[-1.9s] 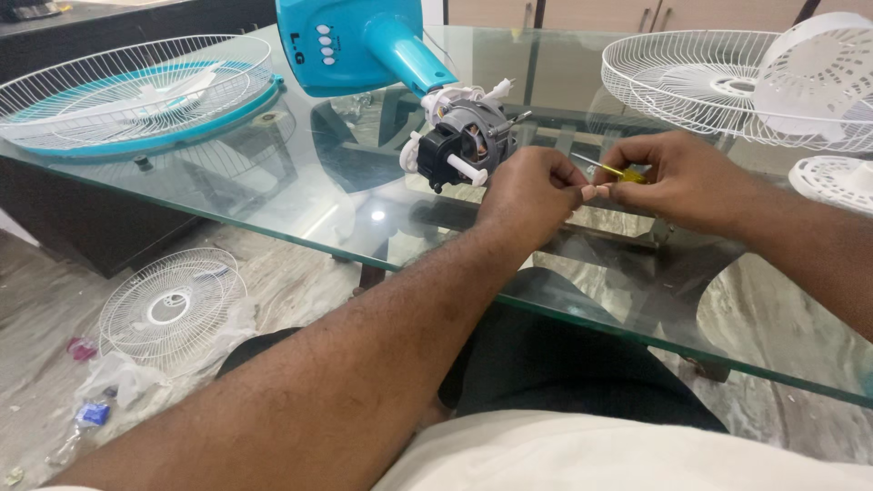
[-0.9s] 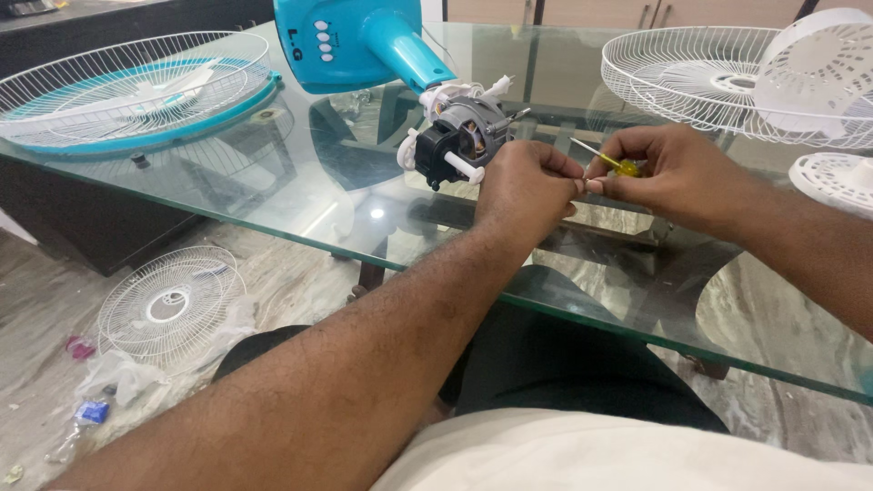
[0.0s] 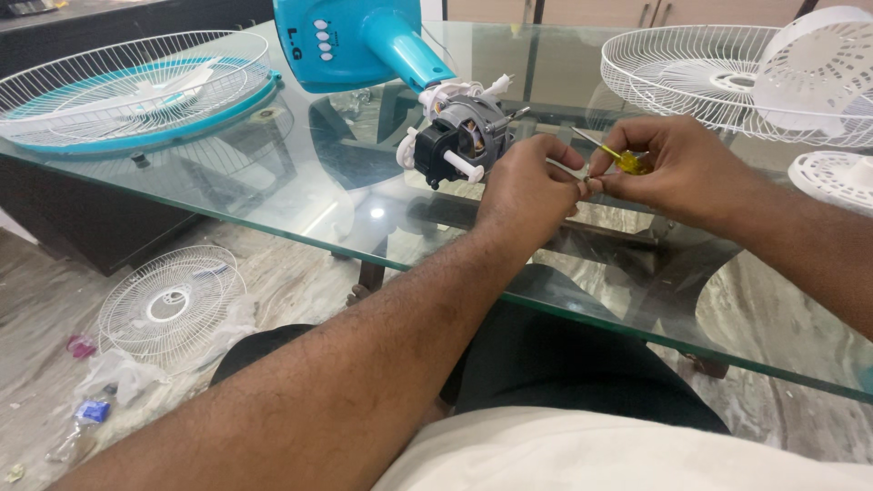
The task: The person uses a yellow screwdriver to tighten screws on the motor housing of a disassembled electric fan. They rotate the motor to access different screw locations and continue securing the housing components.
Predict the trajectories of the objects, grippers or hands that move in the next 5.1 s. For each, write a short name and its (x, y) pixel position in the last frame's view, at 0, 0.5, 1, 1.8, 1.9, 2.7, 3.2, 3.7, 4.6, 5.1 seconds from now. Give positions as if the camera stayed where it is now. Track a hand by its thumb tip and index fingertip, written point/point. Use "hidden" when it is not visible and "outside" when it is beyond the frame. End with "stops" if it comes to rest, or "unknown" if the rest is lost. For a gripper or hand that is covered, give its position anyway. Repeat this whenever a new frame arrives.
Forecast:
yellow screwdriver: (623, 161) (724, 133) (735, 129) (701, 113) (688, 122) (624, 104) (545, 132) (545, 158) (522, 114) (515, 132)
left hand: (589, 189)/(573, 169) (587, 205)/(574, 192) (581, 195)/(573, 193) (576, 201)/(564, 196) (577, 203)/(559, 201) (540, 77)/(540, 84) (475, 92)/(474, 104) (501, 103)/(498, 112) (437, 108)/(423, 107) (461, 142)/(449, 120)
right hand: (598, 187)/(599, 181) (704, 165)/(700, 153) (707, 156)/(710, 153) (664, 131)/(670, 123) (654, 142)/(652, 131) (596, 70)/(580, 92) (495, 138)/(499, 134) (516, 118)/(511, 135) (487, 127)/(486, 128) (474, 151)/(476, 141)

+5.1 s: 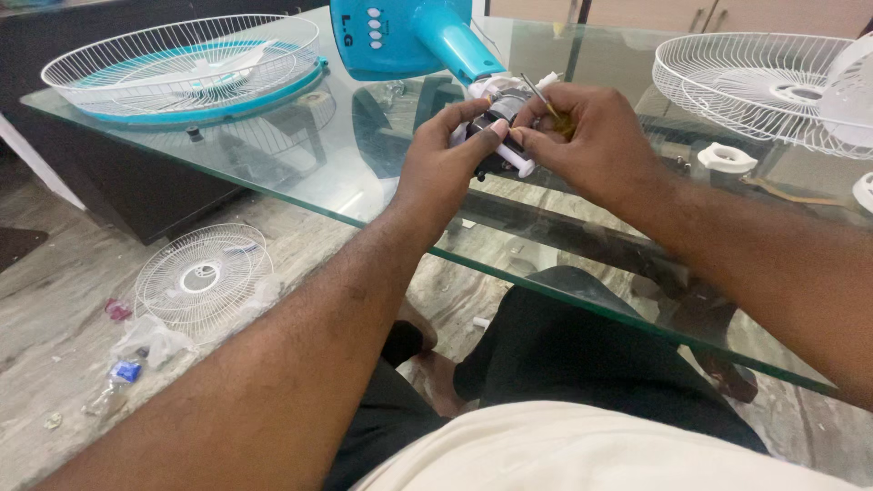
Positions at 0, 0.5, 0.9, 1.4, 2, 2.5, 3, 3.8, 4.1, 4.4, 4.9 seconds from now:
yellow screwdriver: (558, 120) (555, 122) (555, 120) (558, 120) (562, 121) (563, 114) (560, 137) (555, 146) stops
right hand: (515, 138)/(517, 128) (513, 138)/(516, 130) (506, 141)/(523, 125) (503, 142)/(525, 130) (518, 128)/(527, 107) (577, 119)/(567, 109) (568, 149)/(564, 137) (561, 156)/(557, 143) (562, 155)/(558, 142) (559, 167)/(561, 140) (548, 170)/(565, 151)

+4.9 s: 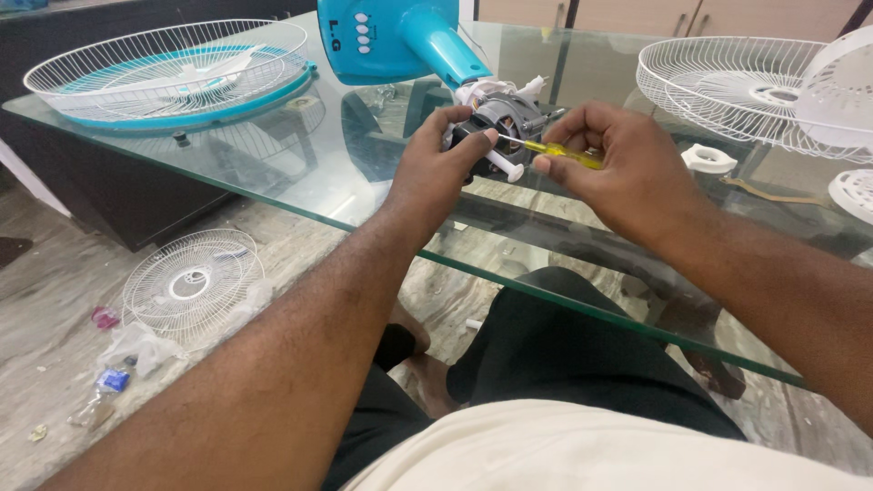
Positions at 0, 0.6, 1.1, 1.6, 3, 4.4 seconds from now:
left hand: (493, 134)/(472, 112) (531, 188)/(463, 105) (522, 180)/(463, 107) (521, 183)/(463, 109) (522, 183)/(460, 103) (530, 187)/(473, 104)
right hand: (540, 172)/(556, 153) (541, 157)/(550, 156) (548, 153)/(551, 153) (537, 162)/(551, 157) (535, 171)/(554, 153) (546, 167)/(551, 157)

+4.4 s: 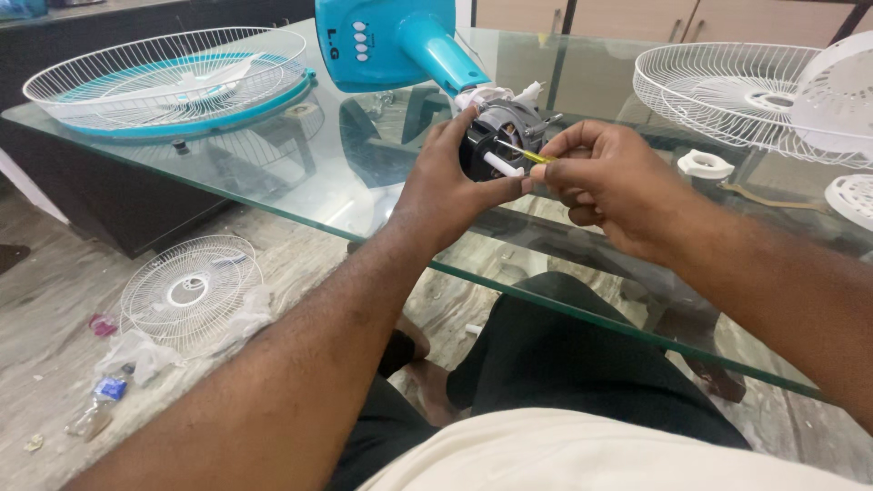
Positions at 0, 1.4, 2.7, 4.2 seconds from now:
right hand: (541, 173)/(546, 162) (542, 162)/(539, 175) (540, 175)/(550, 161) (536, 148)/(542, 168)

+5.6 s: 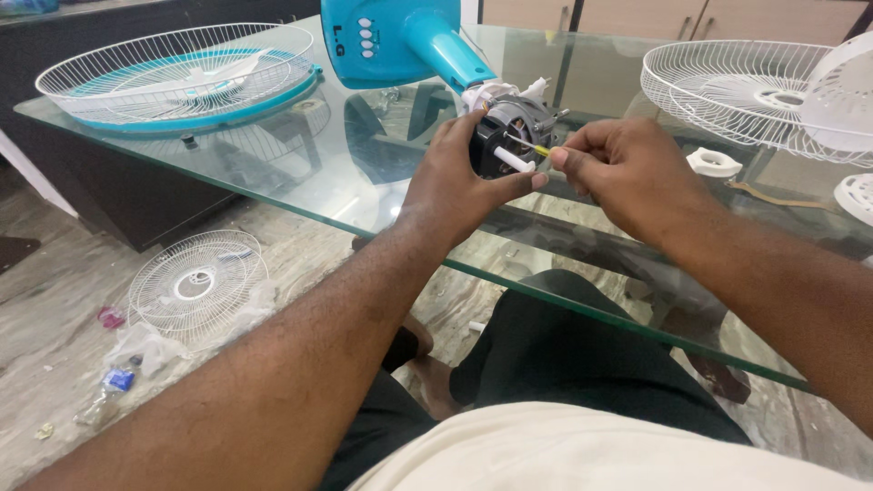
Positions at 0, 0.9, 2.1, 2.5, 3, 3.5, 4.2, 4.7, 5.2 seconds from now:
right hand: (558, 160)/(563, 175) (559, 158)/(568, 183) (558, 151)/(566, 171) (546, 173)/(570, 158) (545, 169)/(567, 157) (553, 162)/(557, 162) (547, 171)/(562, 164) (557, 143)/(549, 178) (553, 153)/(559, 164)

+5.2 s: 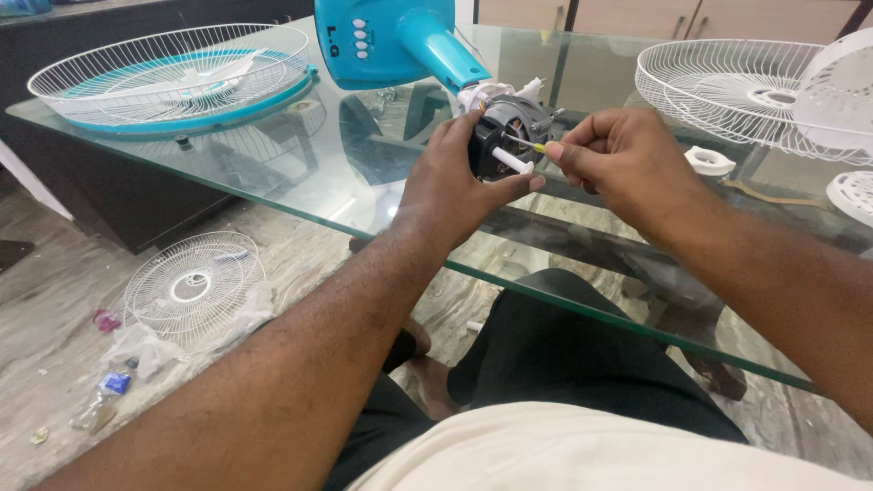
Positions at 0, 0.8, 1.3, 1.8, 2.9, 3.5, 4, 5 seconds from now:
right hand: (549, 152)/(556, 162) (555, 161)/(563, 162) (549, 163)/(556, 159) (550, 144)/(543, 175) (556, 171)/(562, 153) (562, 136)/(557, 166) (551, 158)/(568, 152) (549, 148)/(548, 179)

